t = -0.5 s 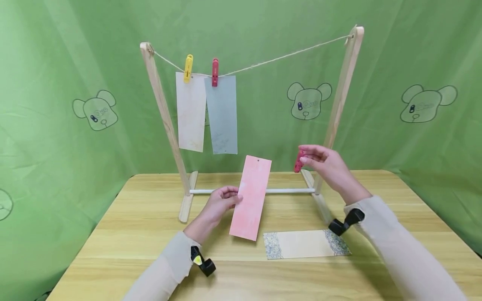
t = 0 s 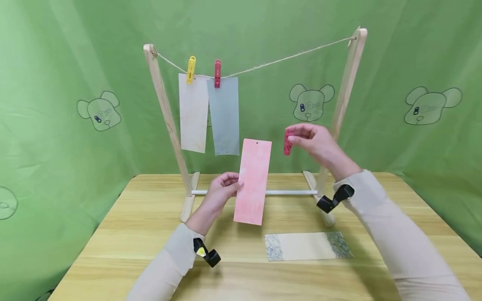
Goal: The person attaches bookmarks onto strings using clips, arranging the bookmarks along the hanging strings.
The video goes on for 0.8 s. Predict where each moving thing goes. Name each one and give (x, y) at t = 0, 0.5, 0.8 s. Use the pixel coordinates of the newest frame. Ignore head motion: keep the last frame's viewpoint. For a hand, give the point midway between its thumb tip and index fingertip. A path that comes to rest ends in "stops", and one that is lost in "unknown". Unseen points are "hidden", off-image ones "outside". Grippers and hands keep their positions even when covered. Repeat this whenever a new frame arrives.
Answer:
pink bookmark: (253, 181) (253, 166) (254, 157)
red clothespin: (288, 142) (280, 108) (270, 85)
left hand: (253, 180) (253, 167) (254, 159)
right hand: (297, 135) (289, 102) (281, 79)

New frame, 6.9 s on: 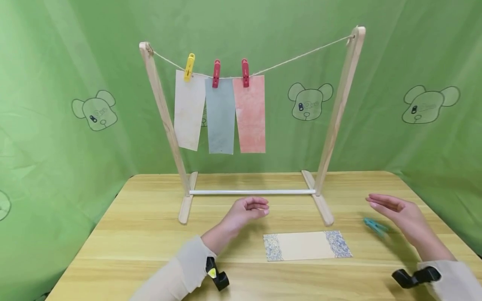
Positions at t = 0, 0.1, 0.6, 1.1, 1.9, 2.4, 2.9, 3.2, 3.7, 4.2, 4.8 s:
cream bookmark with blue patterned ends: (307, 246) (307, 246) (307, 246) (305, 245) (303, 243) (301, 244) (297, 242) (292, 236) (290, 211) (287, 186) (276, 154)
blue clothespin: (376, 226) (376, 226) (376, 226) (376, 226) (375, 226) (378, 223) (368, 212) (355, 207) (338, 181) (324, 144) (306, 106)
left hand: (279, 206) (282, 211) (295, 229) (296, 236) (287, 241) (283, 241) (280, 235) (277, 230) (272, 214) (269, 199) (265, 178)
right hand: (379, 198) (384, 199) (388, 217) (392, 226) (392, 230) (396, 225) (384, 211) (372, 202) (352, 175) (337, 138) (321, 99)

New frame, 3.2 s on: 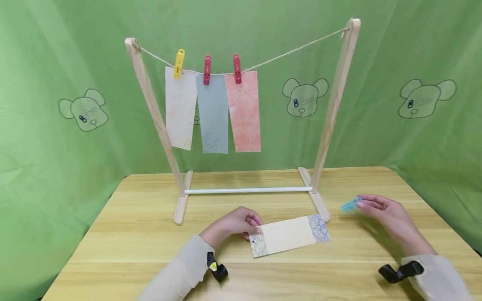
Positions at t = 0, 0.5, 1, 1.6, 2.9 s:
cream bookmark with blue patterned ends: (288, 235) (285, 209) (282, 184) (271, 152) (274, 126)
blue clothespin: (352, 204) (334, 178) (319, 142) (300, 103) (286, 44)
left hand: (273, 229) (268, 213) (265, 197) (260, 176) (268, 157)
right hand: (369, 199) (349, 172) (332, 134) (315, 95) (303, 31)

